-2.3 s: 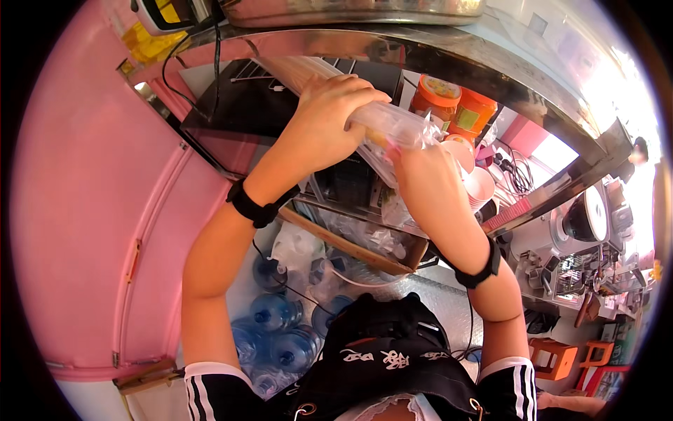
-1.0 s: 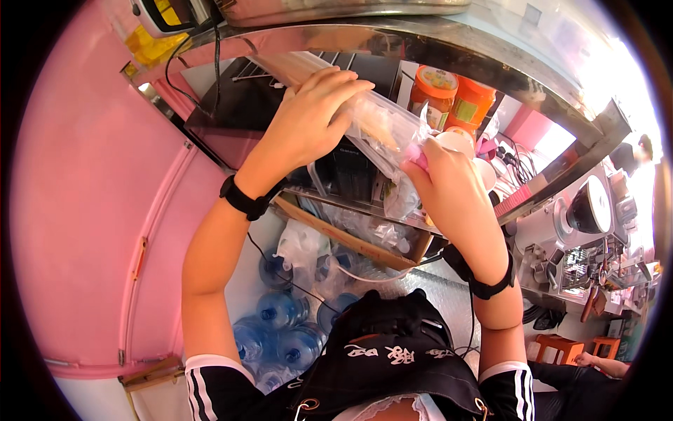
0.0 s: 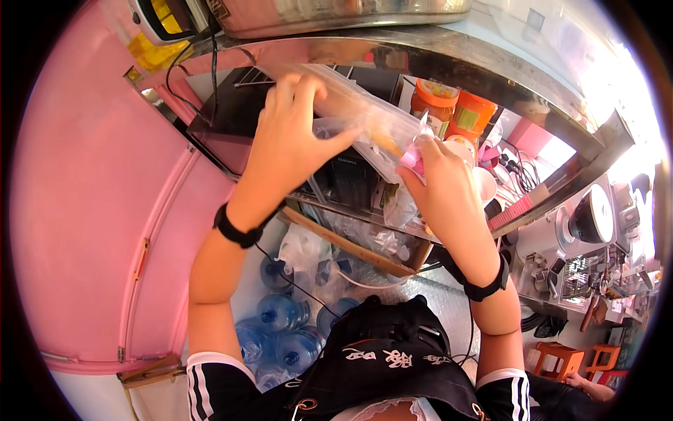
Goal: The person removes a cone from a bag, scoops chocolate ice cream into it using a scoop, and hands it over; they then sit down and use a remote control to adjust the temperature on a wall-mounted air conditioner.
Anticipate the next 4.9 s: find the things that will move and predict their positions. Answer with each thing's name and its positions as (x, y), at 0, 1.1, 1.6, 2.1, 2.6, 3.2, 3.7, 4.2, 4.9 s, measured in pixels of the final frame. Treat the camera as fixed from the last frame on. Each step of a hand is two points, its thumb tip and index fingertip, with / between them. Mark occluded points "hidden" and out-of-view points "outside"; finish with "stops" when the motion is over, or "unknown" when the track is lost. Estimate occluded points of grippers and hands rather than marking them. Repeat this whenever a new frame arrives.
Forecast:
waffle cone: (381, 138) (357, 153) (357, 153) (357, 153) (368, 156) (367, 141) (352, 127) (353, 126) (373, 141)
pink paper cone sleeve: (413, 159) (411, 206) (403, 229) (421, 184) (399, 188) (381, 152) (364, 133) (367, 136) (395, 162)
clear plastic bag of cones: (352, 114) (344, 129) (343, 133) (357, 132) (348, 130) (346, 123) (340, 111) (334, 111) (348, 118)
left hand: (356, 127)/(338, 92) (312, 112)/(325, 124) (290, 88)/(302, 99) (349, 119)/(347, 114) (352, 161)/(356, 128) (355, 161)/(363, 118) (334, 91)/(346, 98) (321, 68)/(331, 85) (349, 85)/(342, 83)
right hand: (414, 166)/(419, 153) (376, 202)/(406, 175) (405, 228)/(404, 205) (412, 192)/(411, 180) (389, 193)/(399, 190) (387, 165)/(390, 161) (371, 144)/(373, 144) (372, 145)/(379, 145) (391, 162)/(406, 169)

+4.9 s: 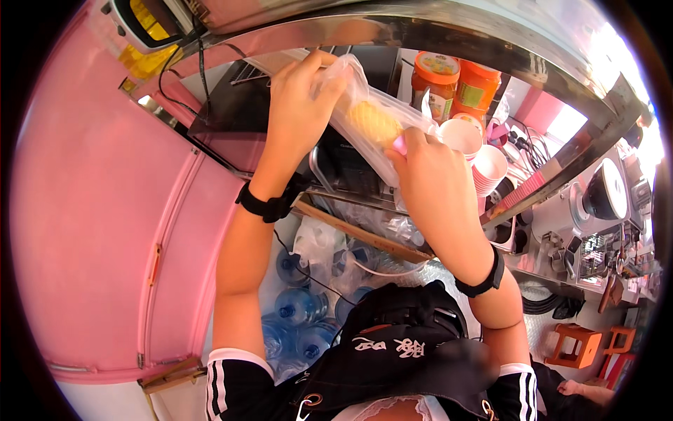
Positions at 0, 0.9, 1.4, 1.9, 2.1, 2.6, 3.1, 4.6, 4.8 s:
waffle cone: (374, 123) (541, 227) (527, 294) (543, 281) (533, 291) (524, 300) (534, 300) (558, 318) (552, 311)
clear plastic bag of cones: (347, 102) (387, 134) (387, 134) (387, 134) (387, 134) (387, 134) (387, 134) hidden hidden
metal ice cream scoop: hidden (567, 266) (567, 266) (565, 260) (562, 261) (566, 270) (550, 272) (563, 320) (585, 296)
left hand: (345, 69)/(338, 68) (312, 101)/(299, 61) (515, 323)/(531, 296) (539, 289)/(537, 285) (529, 300)/(528, 297) (520, 310)/(518, 307) (522, 313)/(524, 309) (548, 328)/(550, 323) (545, 319)/(544, 314)
right hand: (396, 145)/(413, 150) (494, 233)/(506, 221) (532, 297)/(539, 282) (559, 273)/(562, 264) (558, 269)/(562, 264) (560, 280)/(568, 278) (545, 281)/(551, 280) (559, 324)/(558, 326) (584, 300)/(585, 300)

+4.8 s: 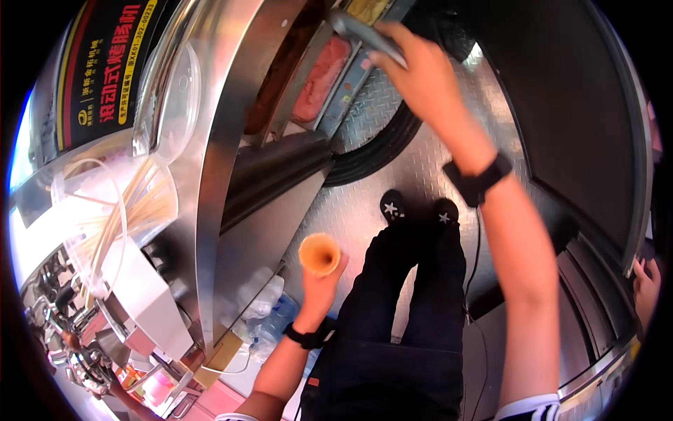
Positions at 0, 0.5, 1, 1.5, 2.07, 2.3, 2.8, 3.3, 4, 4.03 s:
waffle cone: (320, 255) (311, 136) (307, 117) (318, 108) (310, 108) (275, 114) (260, 92) (281, 103) (304, 128) (306, 129)
pink paper cone sleeve: hidden (317, 160) (312, 140) (318, 132) (311, 132) (281, 133) (259, 104) (291, 117) (308, 137) (309, 137)
metal ice cream scoop: (366, 37) hidden hidden hidden hidden hidden (297, 29) (326, 14) hidden hidden
left hand: (346, 257)/(338, 246) (329, 149)/(316, 139) (316, 126)/(299, 116) (325, 122)/(304, 110) (318, 122)/(288, 114) (291, 130)/(271, 132) (267, 105)/(243, 104) (293, 101)/(275, 105) (314, 124)/(290, 110) (316, 124)/(291, 110)
right hand: (377, 51)/(386, 34) (296, 16)/(301, 12) (291, 7)/(297, 4) (289, 18)/(297, 20) (269, 30)/(280, 31) (277, 15)/(282, 21) (276, 31)/(285, 30) (289, 12)/(297, 27) (304, 6)/(316, 5) (302, 9)/(311, 8)

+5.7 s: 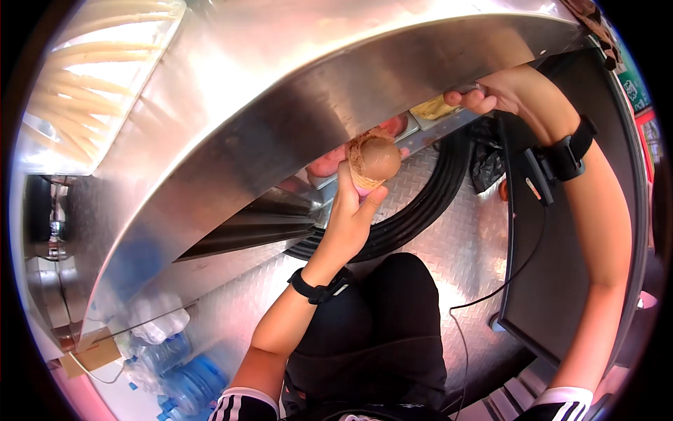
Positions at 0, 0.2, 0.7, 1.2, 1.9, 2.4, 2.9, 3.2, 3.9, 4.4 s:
waffle cone: (366, 180) (357, 178) (361, 156) (368, 155) (380, 164) (440, 169) (598, 194) hidden hidden hidden
pink paper cone sleeve: (363, 191) (355, 192) (360, 171) (367, 169) (375, 173) (427, 178) hidden hidden hidden hidden
metal ice cream scoop: (470, 89) (456, 95) (457, 117) (443, 117) (440, 138) (516, 164) hidden hidden hidden hidden
chocolate ice cream ball: (375, 157) (369, 154) (369, 136) (370, 131) (386, 142) (463, 157) (611, 176) hidden hidden hidden
steel freezer door: (568, 216) (568, 216) (568, 216) (568, 216) (568, 216) (568, 216) (568, 216) (568, 216) (568, 216) (607, 255)
left hand: (385, 183)/(361, 154) (379, 183)/(363, 154) (379, 158)/(363, 138) (388, 157)/(367, 137) (395, 161)/(378, 141) (442, 171)/(425, 139) (568, 207)/(569, 147) (650, 231)/(643, 162) unknown
right hand: (434, 63)/(427, 71) (426, 68)/(420, 83) (460, 86)/(444, 91) (459, 120)/(452, 112) (470, 158)/(465, 136) (521, 192)/(521, 167) (649, 255)/(639, 231) unknown

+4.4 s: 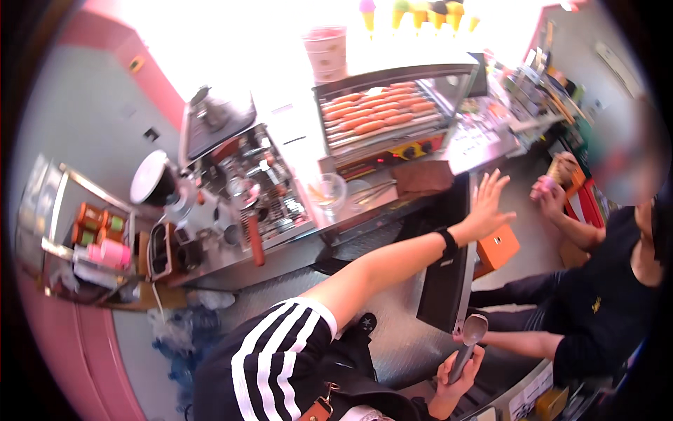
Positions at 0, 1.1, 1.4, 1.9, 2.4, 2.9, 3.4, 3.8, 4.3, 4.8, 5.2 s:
metal ice cream scoop: (467, 345) (216, 254) (240, 243) (234, 242) (234, 242) hidden hidden hidden hidden hidden hidden
steel freezer door: (447, 258) (390, 221) (390, 221) (390, 221) (390, 221) (390, 221) hidden hidden hidden hidden hidden
left hand: (508, 218)/(505, 179) (167, 354)/(168, 351) (175, 358)/(178, 355) (207, 343)/(210, 342) (306, 318)/(307, 324) (472, 289)/(465, 288) (536, 250)/(540, 248) (474, 262)/(470, 265) (569, 193)/(569, 191) (551, 222)/(546, 226) (560, 168)/(557, 167)
right hand: (474, 359)/(471, 343) (231, 257)/(236, 257) (251, 234)/(254, 237) (311, 304)/(310, 301) (450, 394)/(451, 391) (545, 363)/(545, 361) (606, 303)/(605, 301) (617, 254)/(616, 252) (619, 222)/(618, 221) (604, 182)/(603, 181) (598, 157)/(599, 159)

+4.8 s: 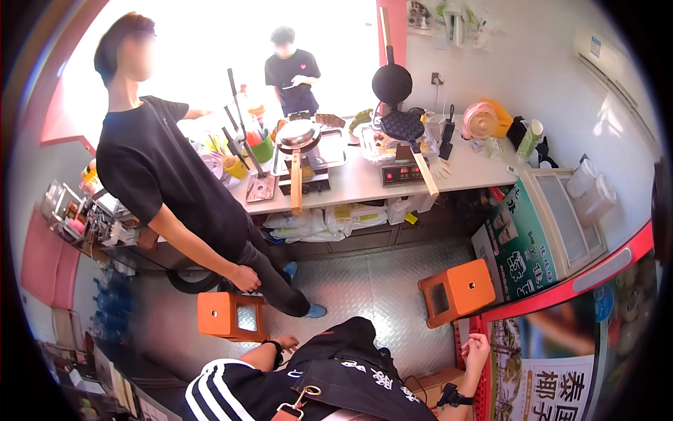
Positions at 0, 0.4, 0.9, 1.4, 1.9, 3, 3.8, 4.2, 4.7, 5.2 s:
orange plastic stool: (457, 292) (457, 292) (457, 292) (460, 292) (458, 293) (470, 279) hidden hidden hidden hidden
left hand: (299, 342)/(299, 342) (345, 278)/(349, 275) (419, 193)/(417, 193) (408, 202)/(401, 205) (405, 202)/(395, 207) (383, 242)/(379, 247) (411, 288)/(417, 291) (444, 318)/(446, 322) (399, 222)/(392, 221) unknown
right hand: (473, 336)/(472, 333) (483, 280)/(483, 285) (475, 299)/(474, 296) (442, 303)/(460, 291) (438, 296)/(462, 285) (478, 297)/(477, 305) (465, 226)/(463, 227) (454, 229)/(453, 231) (465, 229)/(465, 231) (462, 233)/(462, 236)

